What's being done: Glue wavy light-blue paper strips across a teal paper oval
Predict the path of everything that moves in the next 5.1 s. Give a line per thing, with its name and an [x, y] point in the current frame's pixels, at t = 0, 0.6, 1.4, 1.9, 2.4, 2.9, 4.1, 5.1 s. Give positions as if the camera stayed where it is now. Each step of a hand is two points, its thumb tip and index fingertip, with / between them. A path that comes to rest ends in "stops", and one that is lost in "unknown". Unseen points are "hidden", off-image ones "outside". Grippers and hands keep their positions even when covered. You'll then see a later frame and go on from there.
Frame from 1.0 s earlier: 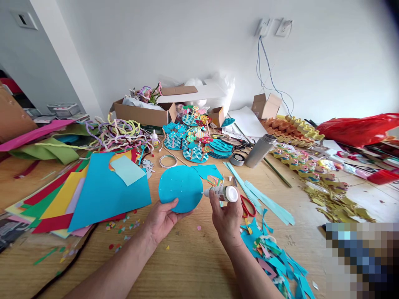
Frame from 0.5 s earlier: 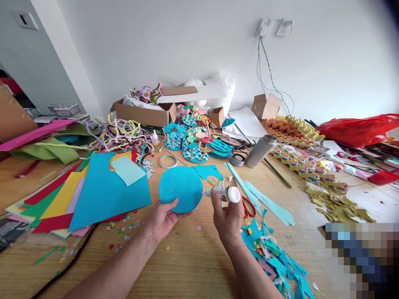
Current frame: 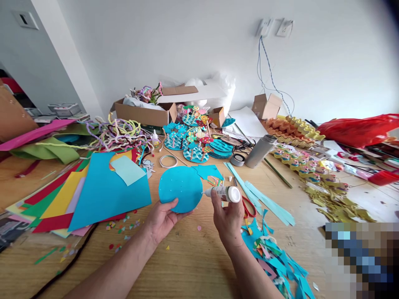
teal paper oval: [181, 189] [181, 190] [186, 194] [186, 194] [186, 194] [185, 195] [188, 197] [188, 198]
left hand: [180, 197]/[179, 187] [181, 197]/[179, 187] [184, 202]/[183, 189] [185, 203]/[182, 189] [184, 203]/[182, 189] [184, 203]/[182, 190] [187, 205]/[186, 193] [187, 205]/[187, 192]
right hand: [215, 190]/[220, 196] [215, 190]/[220, 194] [221, 188]/[226, 192] [221, 188]/[227, 191] [221, 187]/[227, 191] [221, 188]/[227, 192] [214, 192]/[221, 192] [215, 191]/[220, 193]

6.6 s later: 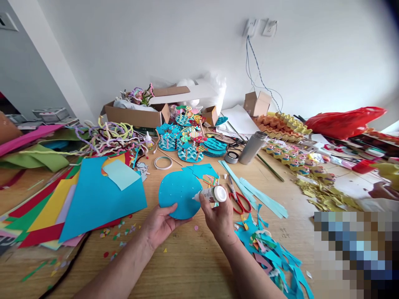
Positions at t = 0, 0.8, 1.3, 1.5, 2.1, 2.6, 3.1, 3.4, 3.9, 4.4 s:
teal paper oval: [181, 195] [181, 195] [181, 195] [180, 195] [181, 195] [184, 197] [184, 197] [182, 195] [181, 194] [188, 201]
white glue bottle: [212, 195] [211, 195] [221, 194] [219, 195] [227, 191] [222, 192] [226, 191] [230, 188] [226, 188] [225, 187]
right hand: [201, 194]/[208, 195] [200, 195]/[207, 196] [210, 192]/[215, 193] [208, 193]/[214, 193] [219, 187]/[221, 190] [211, 190]/[217, 191] [216, 188]/[220, 189] [227, 182]/[226, 187] [225, 182]/[223, 190] [220, 182]/[220, 188]

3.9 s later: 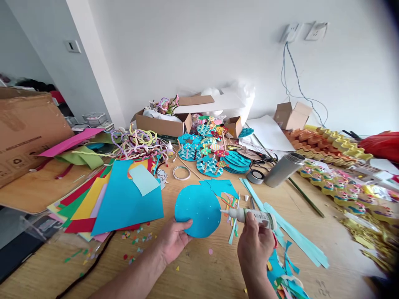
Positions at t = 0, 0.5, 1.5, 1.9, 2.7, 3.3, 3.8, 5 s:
teal paper oval: [198, 212] [206, 221] [211, 229] [210, 226] [188, 207] [186, 210] [199, 223] [202, 224]
white glue bottle: [249, 218] [248, 217] [234, 224] [246, 220] [289, 232] [221, 194] [208, 191] [208, 191]
left hand: [195, 219]/[194, 205] [203, 227]/[203, 217] [208, 237]/[208, 228] [205, 234]/[205, 225] [184, 214]/[182, 203] [185, 219]/[184, 209] [198, 233]/[197, 225] unknown
right hand: [249, 211]/[246, 218] [244, 211]/[242, 216] [223, 221]/[230, 218] [238, 216]/[239, 219] [287, 235]/[294, 232] [221, 194]/[223, 195] [222, 188]/[223, 184] [265, 183]/[261, 188]

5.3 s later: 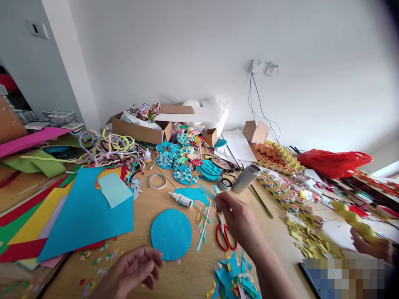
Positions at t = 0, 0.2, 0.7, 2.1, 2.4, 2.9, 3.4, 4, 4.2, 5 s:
light-blue paper strip: [218, 192] [168, 245] [175, 238] [181, 208] [181, 209] [161, 225] [162, 230] stops
right hand: [217, 200]/[216, 207] [184, 242]/[186, 257] [184, 232]/[185, 241] [185, 206]/[187, 213] [186, 205]/[188, 213] [168, 220]/[172, 227] [168, 224]/[172, 231] stops

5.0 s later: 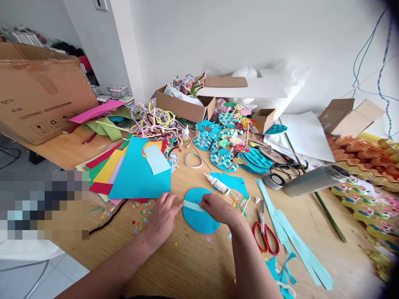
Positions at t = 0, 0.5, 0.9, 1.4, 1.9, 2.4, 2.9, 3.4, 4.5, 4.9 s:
light-blue paper strip: [196, 206] [196, 207] [196, 206] [197, 206] [197, 206] [197, 206] [199, 208] [199, 207] [201, 207] [209, 206]
left hand: [170, 209]/[186, 203] [171, 209]/[187, 203] [171, 209]/[187, 203] [172, 209]/[187, 204] [176, 209]/[185, 206] [178, 209]/[185, 207] [179, 209]/[187, 208] [172, 209]/[186, 205] [195, 213]/[201, 190] [198, 205]/[207, 193]
right hand: [201, 203]/[203, 210] [202, 203]/[203, 210] [201, 203]/[203, 210] [201, 203]/[203, 210] [201, 203]/[203, 210] [200, 203]/[204, 211] [206, 202]/[208, 212] [207, 201]/[209, 210] [206, 200]/[206, 206] [214, 201]/[213, 204]

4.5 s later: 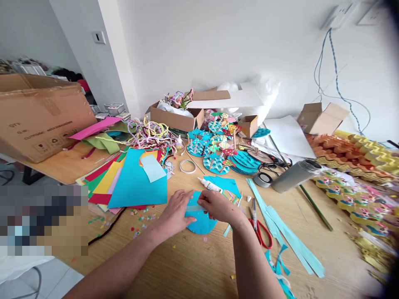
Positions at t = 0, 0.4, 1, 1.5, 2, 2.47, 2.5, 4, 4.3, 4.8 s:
light-blue paper strip: [196, 208] [203, 206] [208, 204] [207, 210] [209, 208] [209, 209] [209, 209] [206, 211] stops
left hand: [191, 215]/[195, 192] [193, 207]/[200, 194] [193, 203]/[198, 193] [198, 208]/[204, 205] [196, 206]/[202, 204] [196, 207]/[203, 205] stops
right hand: [200, 201]/[200, 207] [207, 201]/[206, 204] [223, 211]/[222, 207] [217, 214]/[217, 209] [220, 210]/[222, 211] [220, 217]/[222, 211] [219, 217]/[222, 211] [216, 220]/[221, 213] stops

